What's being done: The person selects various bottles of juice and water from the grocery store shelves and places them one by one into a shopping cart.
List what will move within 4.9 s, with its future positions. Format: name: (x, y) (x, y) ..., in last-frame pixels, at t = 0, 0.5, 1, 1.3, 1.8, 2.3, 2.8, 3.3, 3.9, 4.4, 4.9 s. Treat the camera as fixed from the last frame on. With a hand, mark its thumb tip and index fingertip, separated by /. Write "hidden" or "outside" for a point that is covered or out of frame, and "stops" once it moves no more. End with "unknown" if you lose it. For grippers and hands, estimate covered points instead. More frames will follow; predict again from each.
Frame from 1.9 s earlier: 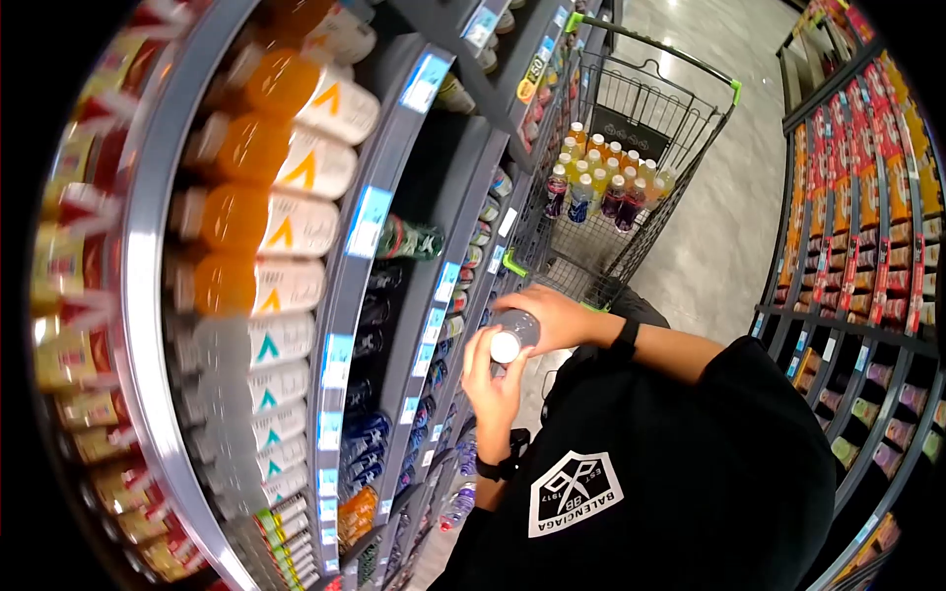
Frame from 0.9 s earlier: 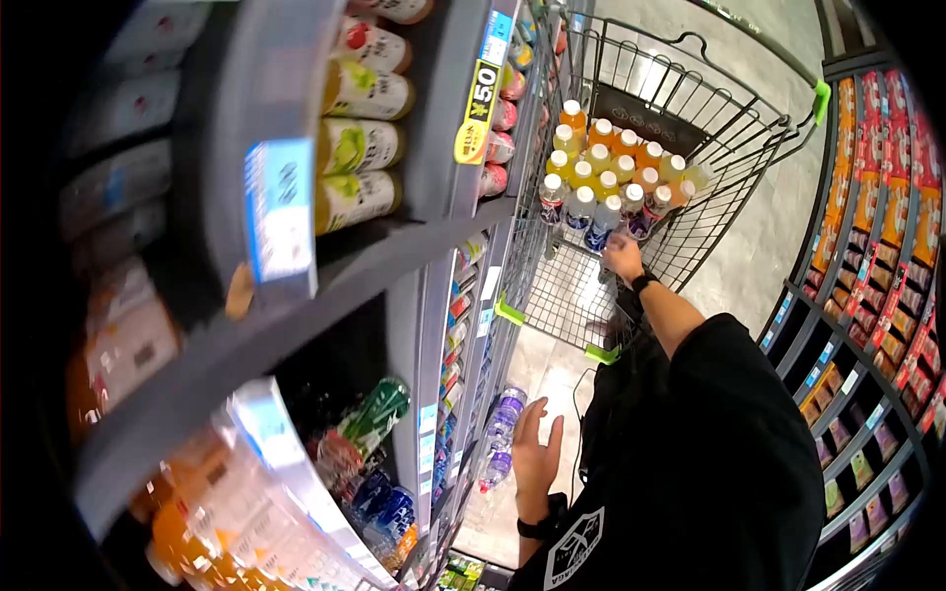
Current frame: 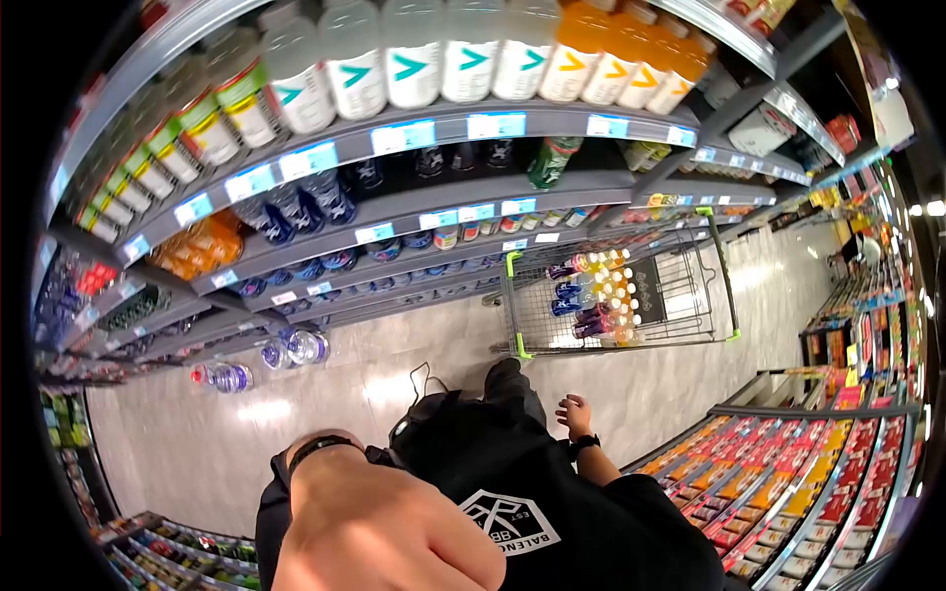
blue-label drink bottle with white cap: (331, 197) (331, 197) (331, 197) (331, 197) (325, 192) (370, 206) (517, 320) (571, 328) (581, 323) stops
left hand: outside (227, 583)/(265, 564) (280, 332)/(339, 321) (359, 252)/(361, 243) (331, 182)/(302, 174) (398, 202)/(376, 181) (539, 320)/(536, 291) (507, 333)/(497, 318) (513, 325)/(502, 313) (470, 290)/(462, 273) (303, 178)/(277, 170)
right hand: (563, 397)/(565, 392) (553, 391)/(554, 386) (559, 387)/(559, 381) (559, 389)/(557, 384) (563, 394)/(562, 392) (558, 352)/(564, 341) (528, 329)/(541, 299) (583, 313)/(593, 318) (591, 320)/(596, 327) (576, 327)/(575, 327) (556, 352)/(557, 350)

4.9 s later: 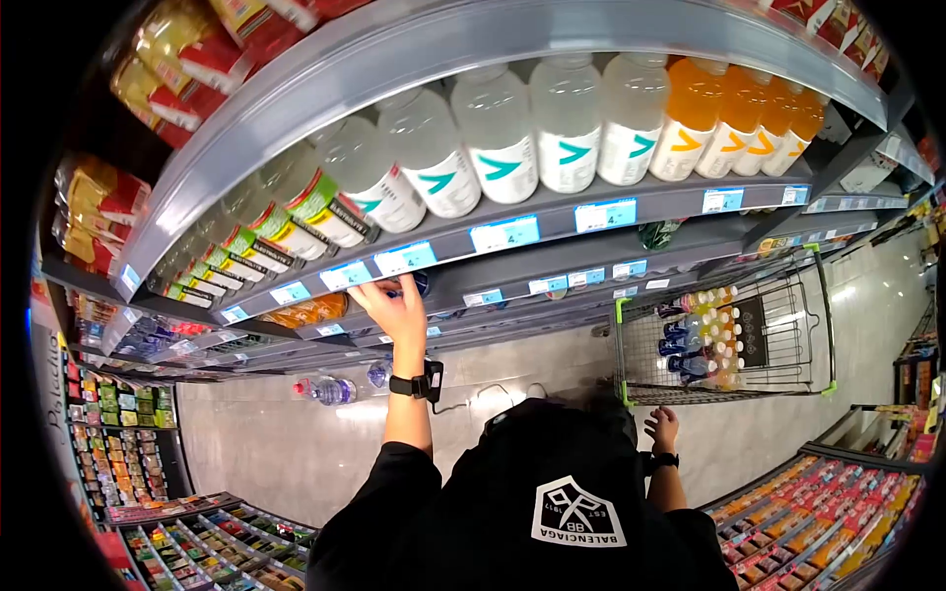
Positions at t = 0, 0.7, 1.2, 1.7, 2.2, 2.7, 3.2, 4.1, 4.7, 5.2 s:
blue-label drink bottle with white cap: (402, 285) (416, 281) (637, 383) (696, 378) (678, 383) (690, 383) stops
blue-label drink bottle with white cap: (372, 284) (372, 284) (372, 284) (372, 284) (372, 284) (372, 284) (372, 284) (372, 284) (372, 294) (385, 333)
left hand: (402, 263)/(373, 256) (441, 274)/(414, 259) (657, 402)/(662, 371) (640, 418)/(628, 395) (617, 435)/(601, 418) (608, 440)/(595, 423) (537, 464)/(526, 447) (397, 456)/(387, 441) (286, 325)/(263, 304) (287, 296)/(285, 287)
right hand: (658, 405)/(658, 402) (632, 400)/(639, 387) (637, 402)/(653, 360) (702, 373)/(713, 371) (697, 372)/(692, 378) (693, 373)/(692, 370) (651, 396)/(650, 391) (382, 378)/(373, 357) (336, 287)/(344, 271) (352, 359)/(376, 342)

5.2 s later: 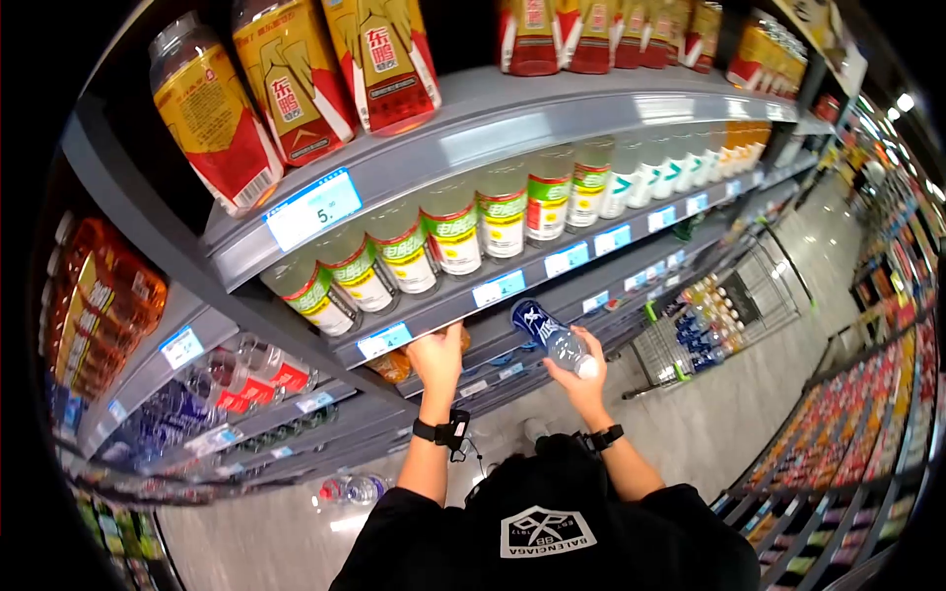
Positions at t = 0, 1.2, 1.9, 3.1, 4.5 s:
blue-label drink bottle with white cap: (551, 337) (657, 474) (696, 426) (622, 346) (604, 343)
orange drink bottle with white cap: (443, 340) (671, 454) (717, 360) (693, 323) (612, 358)
left hand: (460, 309)/(440, 307) (691, 464)/(689, 441) (735, 368)/(734, 350) (706, 321)/(699, 309) (700, 350)/(689, 346)
right hand: (548, 358)/(576, 328) (714, 468)/(729, 457) (734, 393)/(745, 386) (678, 298)/(684, 302) (677, 328)/(676, 332)

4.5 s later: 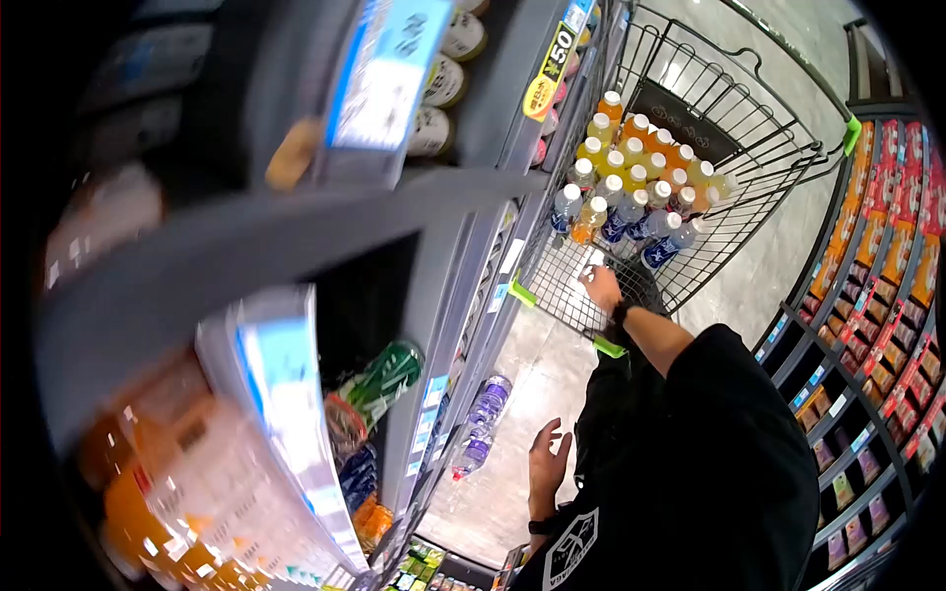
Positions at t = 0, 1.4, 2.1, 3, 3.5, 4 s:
orange drink bottle with white cap: hidden (373, 524) (373, 524) (378, 529) (497, 495) (562, 425)
left hand: (570, 432)/(558, 418) (546, 546)/(537, 536) (426, 569)/(415, 567) (390, 567)/(372, 564) (363, 552)/(360, 546) (378, 555)/(369, 553)
right hand: (579, 275)/(586, 266) (606, 453)/(599, 440) (504, 524)/(495, 515) (373, 566)/(368, 561) (469, 548)/(472, 545) (528, 480)/(541, 467)

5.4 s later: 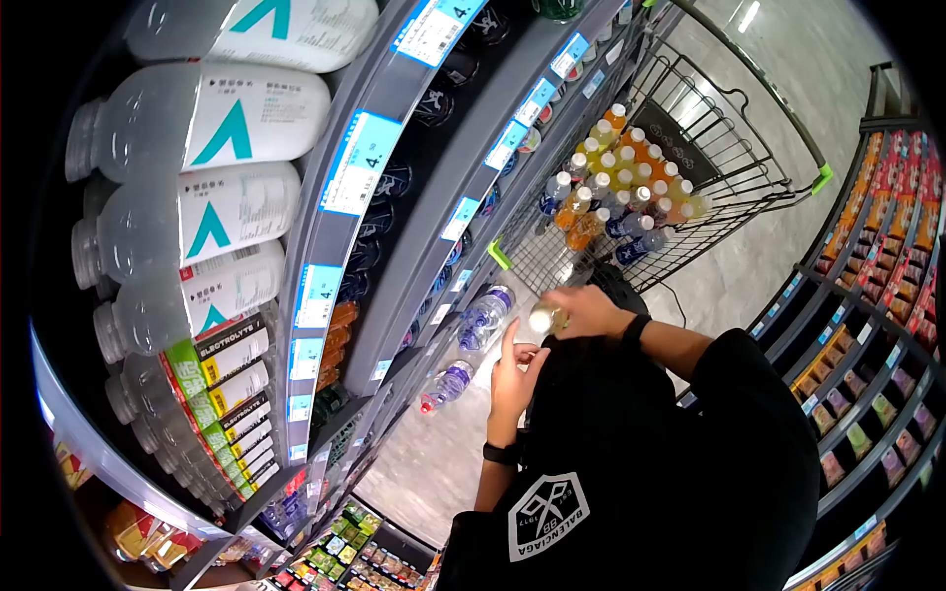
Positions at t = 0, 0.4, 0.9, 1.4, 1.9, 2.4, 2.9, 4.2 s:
wire shopping cart with green corners: (650, 170) (650, 170) (650, 170) (650, 170) (623, 198) (591, 265) (580, 295) (580, 295)
orange drink bottle with white cap: (550, 318) (601, 255) (609, 232) stops
left hand: (544, 349)/(526, 324) (531, 368)/(518, 350) (521, 384)/(509, 368) (494, 416)/(484, 399) (470, 468)/(462, 456) (494, 500)/(486, 487) (468, 501)/(461, 490) (329, 456)/(322, 445)
right hand: (557, 332)/(547, 297) (593, 250)/(608, 225) (607, 250)/(613, 244) (571, 336)/(575, 324) (566, 354)/(570, 332) (556, 414)/(552, 396) (617, 465)/(620, 460) (558, 499)/(561, 494)

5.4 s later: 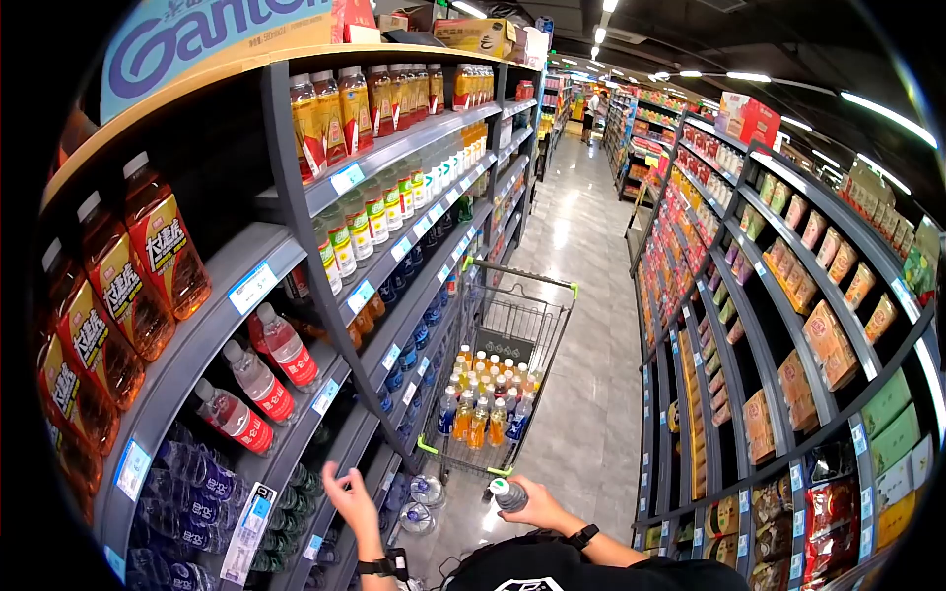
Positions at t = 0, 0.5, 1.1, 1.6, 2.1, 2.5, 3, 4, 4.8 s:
wire shopping cart with green corners: (500, 369) (500, 369) (500, 369) (500, 369) (500, 369) (500, 369) (500, 369) (486, 372) (452, 403)
green-label water bottle: (508, 495) (517, 491) (531, 492) (536, 423) (511, 432) stops
green-label water bottle: hidden hidden (310, 474) (350, 463) (442, 469) (468, 447) (466, 417) (441, 417) (441, 417)
left hand: (353, 468)/(330, 458) (302, 449)/(302, 449) (293, 449)/(291, 447) (355, 464)/(339, 460) (441, 469)/(429, 471) (475, 451)/(462, 451) (476, 465)/(459, 463) (419, 526)/(398, 529) (274, 508)/(264, 508)
right hand: (501, 511)/(505, 482) (508, 507)/(515, 479) (514, 495)/(526, 468) (525, 416)/(536, 411) (503, 424)/(512, 419) (481, 448)/(466, 440) (458, 415)/(461, 411) (504, 441)/(504, 441) (374, 485)/(366, 474)

